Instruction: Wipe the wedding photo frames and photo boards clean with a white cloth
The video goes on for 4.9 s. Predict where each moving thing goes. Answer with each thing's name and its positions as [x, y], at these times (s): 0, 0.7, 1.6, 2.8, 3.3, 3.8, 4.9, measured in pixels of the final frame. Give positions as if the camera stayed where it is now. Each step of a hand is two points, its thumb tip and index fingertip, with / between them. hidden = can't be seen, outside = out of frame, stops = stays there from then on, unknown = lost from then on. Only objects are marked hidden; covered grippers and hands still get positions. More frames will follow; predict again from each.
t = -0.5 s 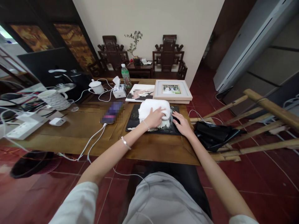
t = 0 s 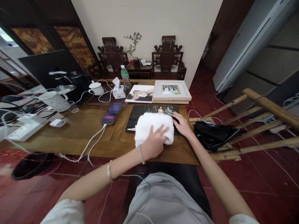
folded white cloth: [155, 128] [162, 120] [165, 107] [133, 127] [133, 107] [134, 119] [133, 130]
left hand: [159, 141]/[166, 141] [167, 131]/[173, 132] [172, 108]/[174, 112] [133, 138]/[139, 140] [136, 114]/[141, 115] [135, 131]/[142, 132] [129, 145]/[139, 147]
right hand: [173, 120]/[169, 115] [177, 114]/[175, 108] [172, 120]/[169, 116] stops

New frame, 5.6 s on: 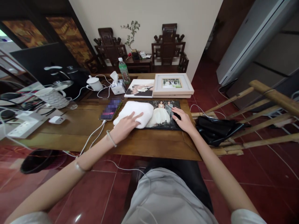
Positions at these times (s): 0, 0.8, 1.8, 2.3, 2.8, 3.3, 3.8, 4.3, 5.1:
folded white cloth: [134, 114] [134, 121] [132, 123] [140, 107] [142, 115] [147, 107] [149, 113] [152, 111] [154, 124]
left hand: [129, 124]/[139, 126] [127, 134]/[140, 134] [126, 136]/[138, 137] [139, 114]/[148, 114] [141, 125]/[148, 125] [148, 115]/[154, 115] [151, 122]/[158, 122] [155, 118]/[160, 117] [157, 136]/[163, 135]

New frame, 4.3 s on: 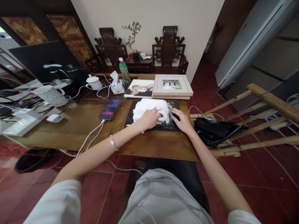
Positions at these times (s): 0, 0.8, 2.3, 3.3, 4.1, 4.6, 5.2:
folded white cloth: [151, 111] [153, 124] [163, 117] [161, 101] [152, 124] [156, 103] [154, 110]
left hand: [155, 118]/[159, 118] [156, 136]/[161, 136] [166, 129]/[173, 129] [170, 106]/[169, 108] [151, 138]/[160, 139] [159, 109]/[164, 109] [158, 119]/[163, 119]
right hand: [172, 116]/[168, 111] [172, 116]/[168, 111] [181, 109]/[176, 103] [173, 115]/[169, 111] stops

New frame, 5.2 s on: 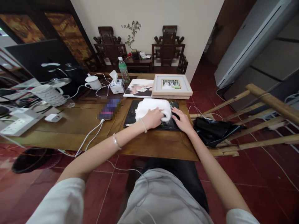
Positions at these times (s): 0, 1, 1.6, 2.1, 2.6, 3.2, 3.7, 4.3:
folded white cloth: [153, 110] [151, 106] [153, 126] [147, 104] [153, 123] [144, 111] [143, 116] [138, 112]
left hand: [158, 118]/[163, 118] [154, 113]/[159, 113] [151, 139]/[161, 141] [147, 114]/[155, 114] [151, 136]/[161, 137] [144, 122]/[153, 121] [144, 127]/[153, 126] [138, 123]/[146, 122]

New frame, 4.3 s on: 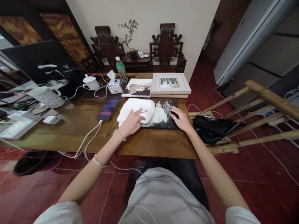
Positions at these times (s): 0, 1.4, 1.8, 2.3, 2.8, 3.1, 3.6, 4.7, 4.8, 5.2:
folded white cloth: [136, 111] [129, 125] [134, 101] [131, 126] [136, 103] [136, 104] [145, 115] [153, 106] [154, 103] [150, 123]
left hand: [137, 122]/[145, 121] [123, 140]/[134, 141] [134, 110]/[141, 108] [127, 142]/[139, 144] [136, 109]/[144, 109] [137, 111]/[144, 112] [147, 125]/[154, 126] [157, 115]/[164, 114] [157, 111]/[164, 110] [154, 136]/[161, 135]

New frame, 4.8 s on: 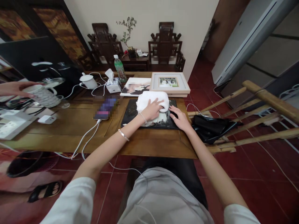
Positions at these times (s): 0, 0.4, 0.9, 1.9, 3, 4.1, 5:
folded white cloth: [153, 103] [149, 123] [154, 106] [156, 102] [132, 123] [134, 115] [134, 118]
left hand: [156, 111]/[163, 110] [153, 136]/[159, 134] [158, 115]/[165, 113] [162, 106]/[167, 108] [132, 138]/[141, 139] [131, 125]/[139, 128] [135, 131]/[143, 131]

